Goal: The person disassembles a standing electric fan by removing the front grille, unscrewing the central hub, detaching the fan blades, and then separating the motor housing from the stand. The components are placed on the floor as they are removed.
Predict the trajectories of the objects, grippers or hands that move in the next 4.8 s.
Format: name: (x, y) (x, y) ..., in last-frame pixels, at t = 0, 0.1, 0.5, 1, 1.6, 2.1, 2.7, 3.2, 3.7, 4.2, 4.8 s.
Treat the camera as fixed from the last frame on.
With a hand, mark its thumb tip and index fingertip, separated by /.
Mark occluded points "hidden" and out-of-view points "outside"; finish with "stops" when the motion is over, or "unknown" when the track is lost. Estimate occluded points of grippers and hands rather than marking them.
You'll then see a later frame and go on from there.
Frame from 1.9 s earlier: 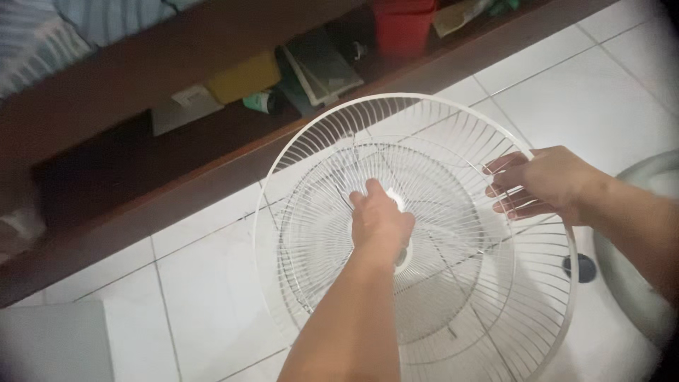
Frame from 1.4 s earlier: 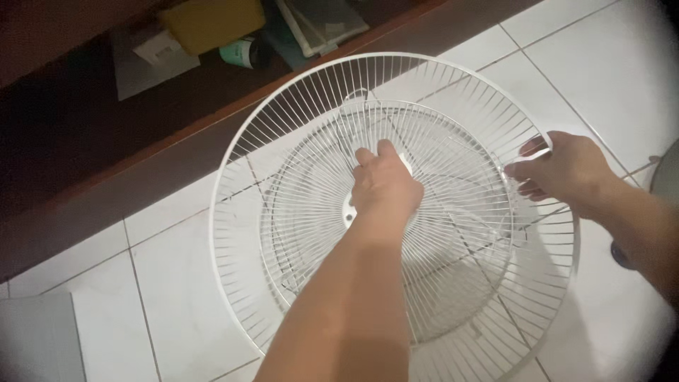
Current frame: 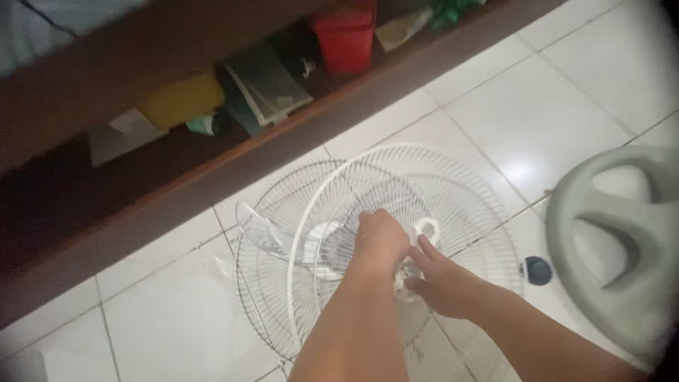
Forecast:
left hand: (401, 239)/(381, 225) (401, 246)/(393, 240) outside unknown
right hand: (413, 284)/(411, 250) (424, 280)/(427, 243) outside unknown

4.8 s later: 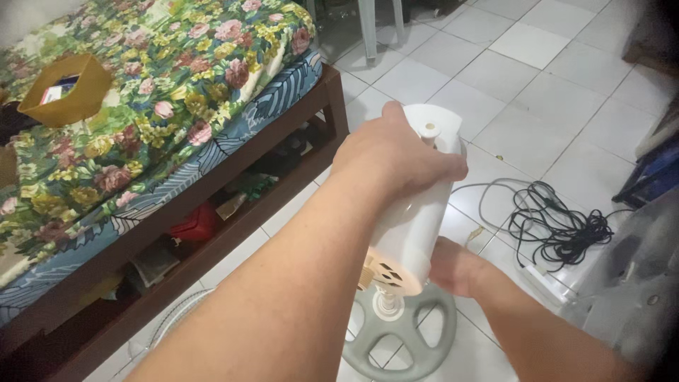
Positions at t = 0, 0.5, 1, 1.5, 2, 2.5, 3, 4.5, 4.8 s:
white fan motor housing: (414, 204) (415, 202) (414, 201) (413, 199) (418, 198) (416, 197) (417, 197) (392, 199) (387, 193)
left hand: (458, 176)/(391, 127) (455, 173)/(391, 125) (453, 173)/(390, 125) (453, 173)/(390, 125) (457, 171)/(392, 124) (452, 174)/(397, 122) (452, 173)/(394, 121) (477, 265)/(465, 245) (517, 199)/(511, 141)
right hand: (390, 255)/(380, 246) (388, 237)/(377, 236) (389, 229)/(381, 228) (386, 231)/(378, 231) (388, 229)/(378, 230) (388, 230)/(378, 232) (393, 226)/(380, 229) (415, 229)/(399, 238) (416, 223)/(400, 228)

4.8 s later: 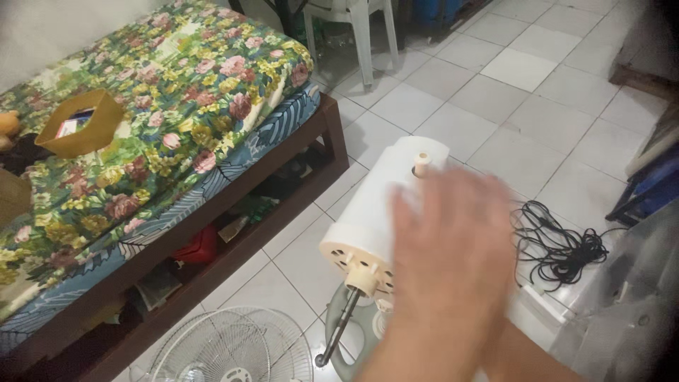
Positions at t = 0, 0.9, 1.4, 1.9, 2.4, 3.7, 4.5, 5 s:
white fan motor housing: (382, 218) (392, 211) (390, 206) (368, 161) (270, 192) (235, 336) (271, 356) (273, 365)
left hand: (494, 231)/(486, 179) (436, 246)/(366, 147) (433, 233)/(365, 135) (426, 202)/(357, 80) (306, 206)/(222, 132) (239, 329)/(226, 312) (271, 350)/(262, 334) (277, 360)/(265, 343)
right hand: (411, 247)/(396, 252) (405, 216)/(383, 217) (397, 200)/(374, 204) (391, 154)/(360, 157) (332, 179)/(321, 184) (266, 280)/(284, 290) (285, 307)/(305, 315) (286, 320)/(301, 330)

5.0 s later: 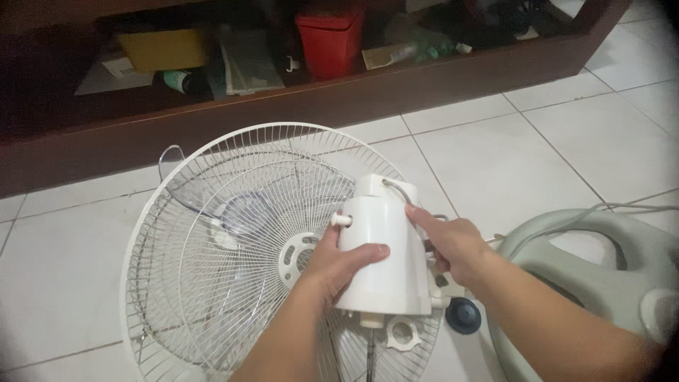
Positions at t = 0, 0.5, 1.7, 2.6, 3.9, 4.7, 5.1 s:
white fan motor housing: (384, 253) (385, 253) (426, 218) stops
left hand: (386, 251)/(354, 219) (387, 248)/(370, 242) unknown
right hand: (409, 206)/(419, 241) (423, 239)/(431, 259) unknown

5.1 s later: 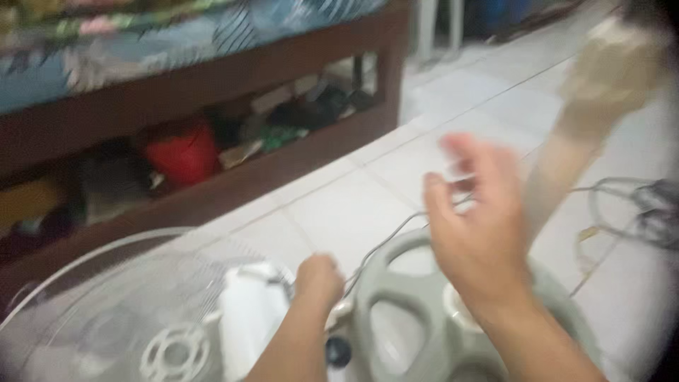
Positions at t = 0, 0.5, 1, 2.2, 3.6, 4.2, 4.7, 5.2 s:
chrome inner pole: hidden hidden hidden outside (655, 69) (647, 66) outside outside
cream ribbed locking collar: (615, 66) (615, 66) (615, 66) (615, 66) (654, 94) (614, 120) (628, 104) (648, 96)
left hand: (333, 275)/(332, 271) (294, 299)/(291, 306) outside outside outside/(586, 50) (662, 166)/(593, 153) outside/(580, 88) outside/(631, 75)
right hand: (438, 180)/(455, 143) (304, 304)/(298, 299) (282, 364)/(277, 353) (669, 29)/outside (643, 112)/(623, 67) (645, 75)/(628, 85) outside outside

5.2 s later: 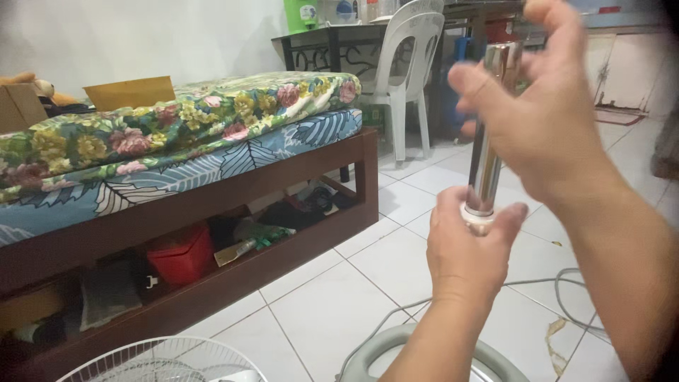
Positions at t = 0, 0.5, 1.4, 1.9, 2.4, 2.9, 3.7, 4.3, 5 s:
chrome inner pole: (491, 133) (505, 120) (480, 163) (485, 152) (491, 133) (490, 131) (503, 119) (500, 124) (499, 131)
cream ribbed locking collar: (477, 222) (483, 228) (471, 205) (472, 213) (472, 215) (475, 217) (488, 218) (487, 213) (492, 199)
left hand: (523, 210)/(476, 203) (513, 206)/(493, 212) (518, 211)/(465, 182) (500, 216)/(465, 180) (511, 233)/(439, 170) (504, 228)/(468, 167) (524, 220)/(474, 194) (519, 218)/(478, 195) (516, 212)/(509, 186)
right hand: (473, 72)/(509, 33) (477, 41)/(484, 52) (455, 110)/(461, 134) (458, 119)/(466, 124) (461, 118)/(474, 106) (463, 119)/(474, 104) (471, 124)/(477, 112) (476, 118)/(484, 112) (481, 115)/(486, 105)

